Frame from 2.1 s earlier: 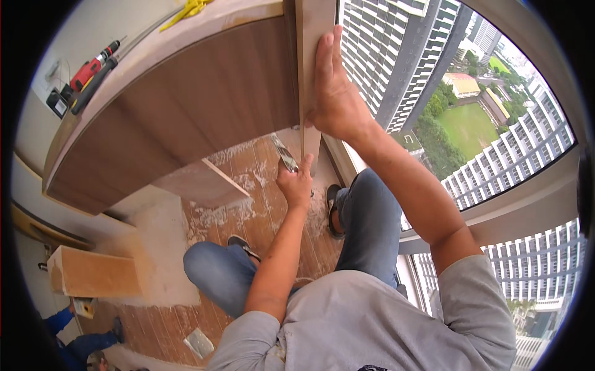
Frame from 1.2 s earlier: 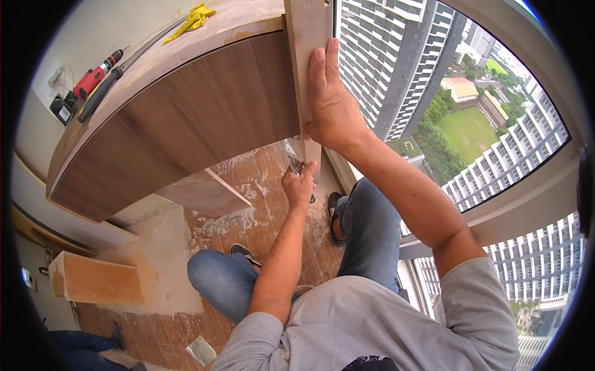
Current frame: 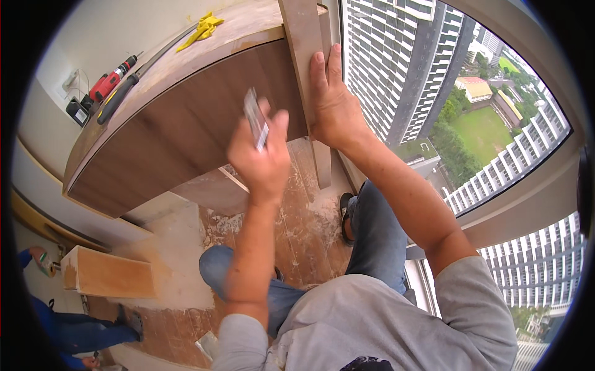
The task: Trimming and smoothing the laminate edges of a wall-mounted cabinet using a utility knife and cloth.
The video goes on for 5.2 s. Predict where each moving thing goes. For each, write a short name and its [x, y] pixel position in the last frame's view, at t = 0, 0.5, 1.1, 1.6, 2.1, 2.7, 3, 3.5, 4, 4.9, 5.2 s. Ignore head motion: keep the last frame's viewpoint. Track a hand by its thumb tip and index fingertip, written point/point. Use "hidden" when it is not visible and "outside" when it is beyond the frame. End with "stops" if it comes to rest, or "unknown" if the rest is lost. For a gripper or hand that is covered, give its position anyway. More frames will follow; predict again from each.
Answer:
metal utility knife: [258, 125] [251, 85] [269, 126] [302, 160] [290, 135] [308, 170] [283, 202] [295, 171] [302, 162] [309, 154] [309, 155]
long wooden strip: [310, 83] [312, 88] [317, 113] [319, 119] [316, 113] stops
left hand: [280, 114]/[266, 107] [270, 85]/[263, 79] [281, 128]/[281, 133] [308, 162]/[305, 160] [300, 143]/[290, 134] [314, 169]/[307, 160] [306, 169]/[304, 165] [308, 166]/[303, 168] [313, 158]/[311, 156] [323, 152]/[320, 149] [323, 152]/[320, 149]
right hand: [321, 109]/[315, 50] [317, 113]/[311, 51] [325, 119]/[324, 48] [326, 114]/[331, 43] [325, 122]/[328, 50] [325, 125]/[329, 51] [322, 120]/[331, 45] [326, 124]/[329, 51] [324, 119]/[327, 49] [327, 123]/[332, 53] [327, 125]/[332, 52]

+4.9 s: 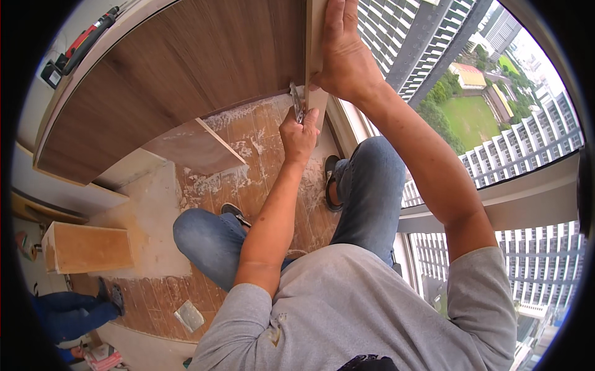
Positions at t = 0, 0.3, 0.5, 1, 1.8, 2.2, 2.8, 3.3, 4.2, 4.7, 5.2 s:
metal utility knife: [298, 109] [298, 109] [298, 109] [300, 111] [298, 63] [258, 81] [289, 81] [307, 58] [296, 121] [271, 159] [288, 142]
long wooden strip: [316, 58] [316, 59] [316, 59] [314, 62] [319, 66] [321, 75] [318, 75] [321, 77] [313, 67] [342, 95] [323, 151]
left hand: [315, 107]/[311, 103] [315, 107]/[311, 103] [316, 107]/[311, 103] [315, 109]/[311, 106] [310, 88]/[284, 56] [273, 94]/[241, 70] [299, 107]/[279, 78] [310, 88]/[298, 56] [303, 131]/[289, 111] [275, 158]/[281, 148] [298, 152]/[296, 139]
right hand: [327, 73]/outside [326, 75]/outside [326, 73]/outside [322, 73]/outside [318, 59]/outside [321, 61]/outside [321, 65]/outside [316, 63]/outside [320, 74]/outside [321, 119]/[362, 83] [304, 162]/[337, 148]

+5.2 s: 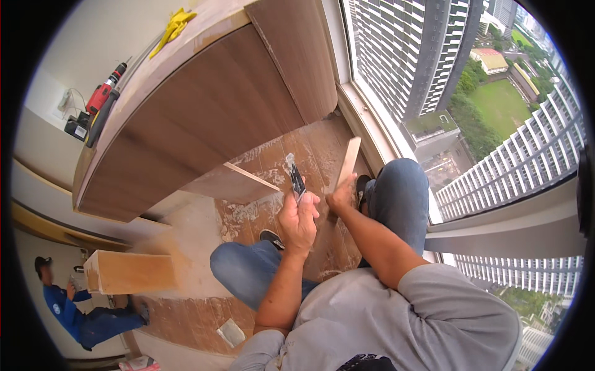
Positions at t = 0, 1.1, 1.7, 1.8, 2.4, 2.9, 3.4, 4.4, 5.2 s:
metal utility knife: [297, 184] [282, 95] [279, 85] [278, 86] [283, 89] [284, 90] [285, 94] stops
long wooden strip: [344, 176] [306, 213] hidden hidden hidden hidden hidden hidden hidden
left hand: [307, 193]/[305, 179] [313, 110]/[285, 94] [314, 104]/[293, 93] [316, 105]/[293, 93] [314, 105]/[296, 98] [313, 103]/[294, 95] [314, 105]/[293, 95] [310, 104]/[291, 92] [308, 104]/[293, 96]
right hand: [328, 190]/[358, 171] [261, 62]/[267, 44] [261, 51]/[264, 43] [263, 51]/[266, 43] [263, 54]/[272, 49] [266, 53]/[268, 46] [267, 54]/[270, 45] [264, 49]/[270, 45] [268, 56]/[271, 51]

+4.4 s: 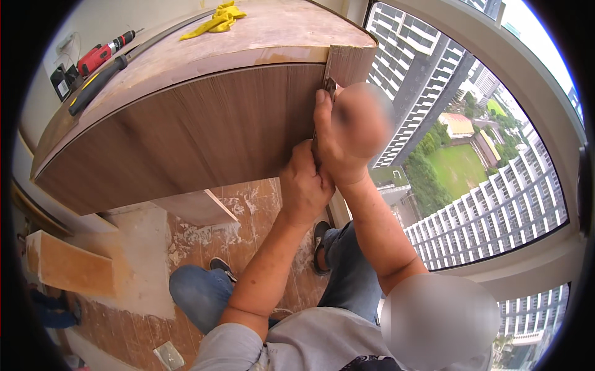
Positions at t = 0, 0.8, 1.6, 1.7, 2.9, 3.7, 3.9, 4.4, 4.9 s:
right hand: [323, 91]/[332, 91] [321, 98]/[329, 95] [326, 81]/[337, 79] [328, 79]/[338, 80] [326, 80]/[336, 78] [331, 78]/[340, 79] [327, 81]/[337, 83] [327, 79]/[337, 80] [322, 98]/[333, 101]

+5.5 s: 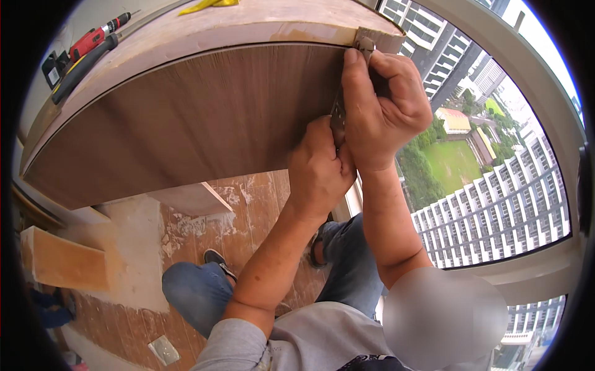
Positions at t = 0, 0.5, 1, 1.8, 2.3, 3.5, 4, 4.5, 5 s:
metal utility knife: [337, 116] [330, 134] [329, 136] [325, 141] [326, 140] [325, 142] stops
left hand: [349, 137]/[335, 121] [340, 151]/[328, 134] [341, 149]/[328, 134] [340, 154]/[326, 138] [341, 150]/[325, 138] [337, 155]/[324, 142] stops
right hand: [351, 53]/[368, 54] [343, 83]/[356, 83] [340, 83]/[355, 85] [336, 92]/[348, 96] [339, 91]/[348, 91] [336, 95]/[345, 93] [334, 99]/[342, 99] stops

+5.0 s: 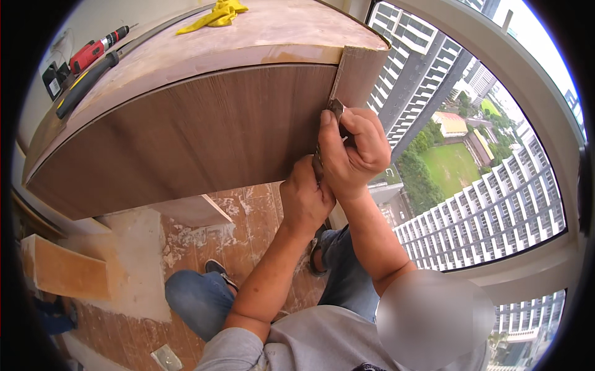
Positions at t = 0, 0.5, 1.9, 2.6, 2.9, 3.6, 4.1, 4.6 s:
metal utility knife: [318, 156] [317, 160] [317, 163] [316, 169] [300, 226] [259, 254] [269, 279] [267, 274]
left hand: [331, 165]/[317, 153] [333, 171]/[318, 163] [330, 174]/[316, 162] [327, 179]/[314, 168] [309, 220]/[303, 219] [268, 257]/[263, 265] [272, 288]/[265, 285] [268, 286]/[266, 282]
right hand: [326, 112]/[336, 112] [325, 115]/[336, 117] [325, 118]/[335, 119] [323, 129]/[333, 129] [384, 154]/[358, 133] [292, 272]/[301, 269] [289, 260]/[295, 263] [288, 232]/[292, 235]

